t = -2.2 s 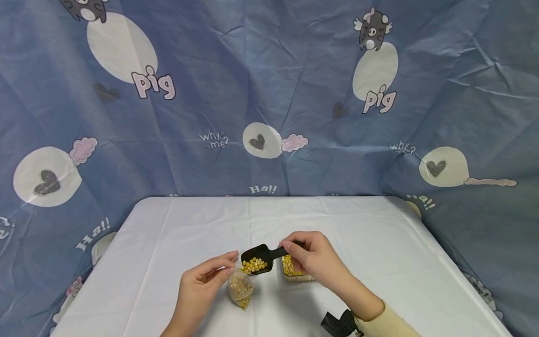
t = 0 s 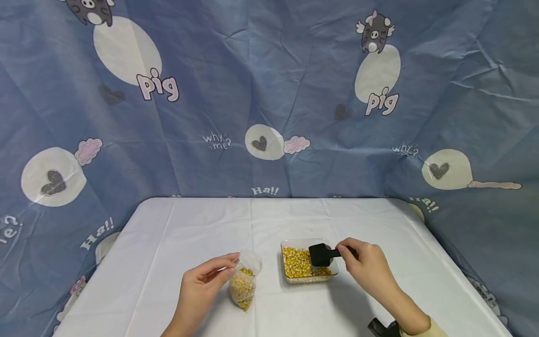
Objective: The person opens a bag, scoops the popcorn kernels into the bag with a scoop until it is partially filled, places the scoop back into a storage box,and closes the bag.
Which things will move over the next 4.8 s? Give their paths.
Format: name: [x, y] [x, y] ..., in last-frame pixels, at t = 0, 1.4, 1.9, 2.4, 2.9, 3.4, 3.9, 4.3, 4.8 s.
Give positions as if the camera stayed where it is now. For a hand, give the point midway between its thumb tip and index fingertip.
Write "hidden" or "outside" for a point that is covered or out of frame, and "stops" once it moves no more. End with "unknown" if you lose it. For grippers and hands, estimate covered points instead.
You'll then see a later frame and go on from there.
black plastic scoop: [325, 254] [314, 256] [328, 252] [328, 252] [318, 258] [309, 261] [303, 261] [302, 259] [303, 255]
right hand: [331, 249] [322, 249] [334, 246] [333, 245] [326, 251] [317, 253] [309, 258] [312, 256] [317, 255]

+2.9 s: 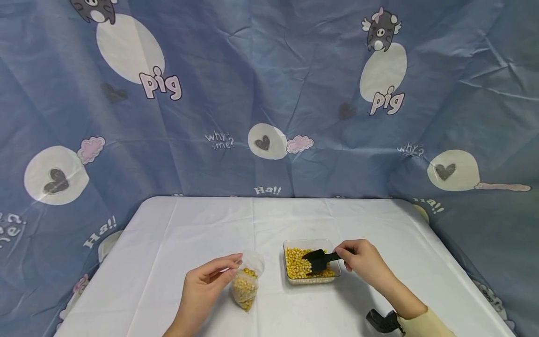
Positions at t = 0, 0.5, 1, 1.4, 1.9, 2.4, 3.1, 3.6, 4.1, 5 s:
black plastic scoop: [321, 259] [311, 262] [306, 262] [304, 260] [306, 256] [311, 250] [288, 254] [276, 256] [265, 259] [261, 258]
right hand: [329, 252] [320, 254] [312, 260] [315, 257] [321, 256] [323, 251] [302, 250] [291, 250] [280, 250] [265, 250]

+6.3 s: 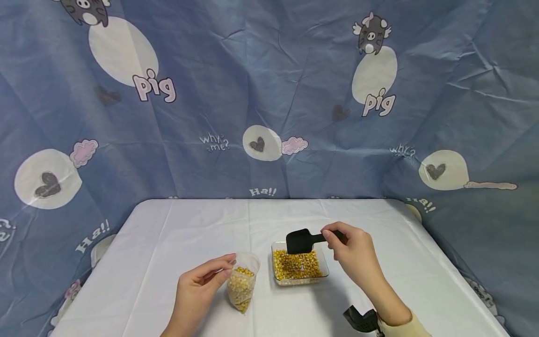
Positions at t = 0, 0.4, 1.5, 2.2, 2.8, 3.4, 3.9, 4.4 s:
black plastic scoop: [305, 241] [304, 250] [295, 263] stops
left hand: [226, 268] [225, 268] [226, 269] [225, 269] [226, 268] [225, 266] [221, 257] [233, 249]
right hand: [317, 233] [317, 242] [308, 254] [314, 249] [316, 248] [296, 258] [267, 268] [244, 282]

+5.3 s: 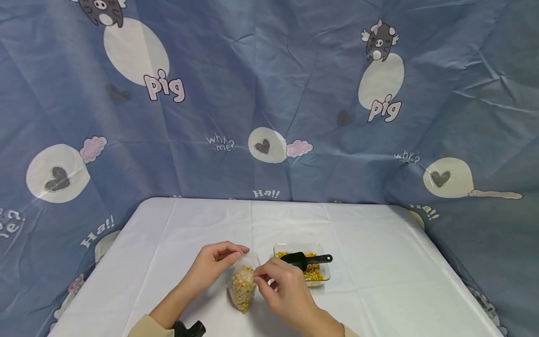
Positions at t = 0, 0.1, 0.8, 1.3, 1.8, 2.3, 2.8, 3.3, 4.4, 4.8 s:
left hand: [237, 253] [235, 252] [223, 260] [224, 263] [249, 268] [253, 272] [251, 275] [239, 273] [224, 276] [221, 277]
right hand: [249, 279] [250, 277] [258, 262] [257, 261] [256, 260] [255, 263] [256, 265] [262, 266] stops

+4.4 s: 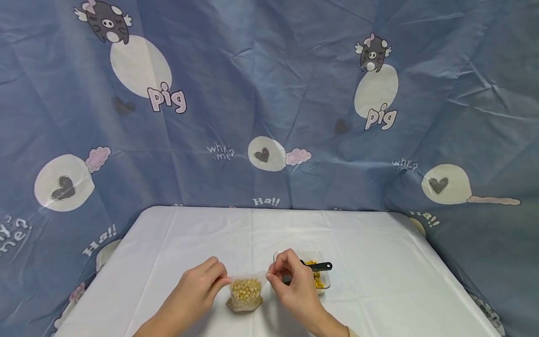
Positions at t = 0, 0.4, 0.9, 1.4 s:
small clear plastic bag of popcorn kernels: [246, 292] [245, 292] [242, 289] [240, 278]
left hand: [223, 283] [220, 284] [218, 275] [218, 266]
right hand: [265, 274] [263, 273] [262, 267] [257, 259]

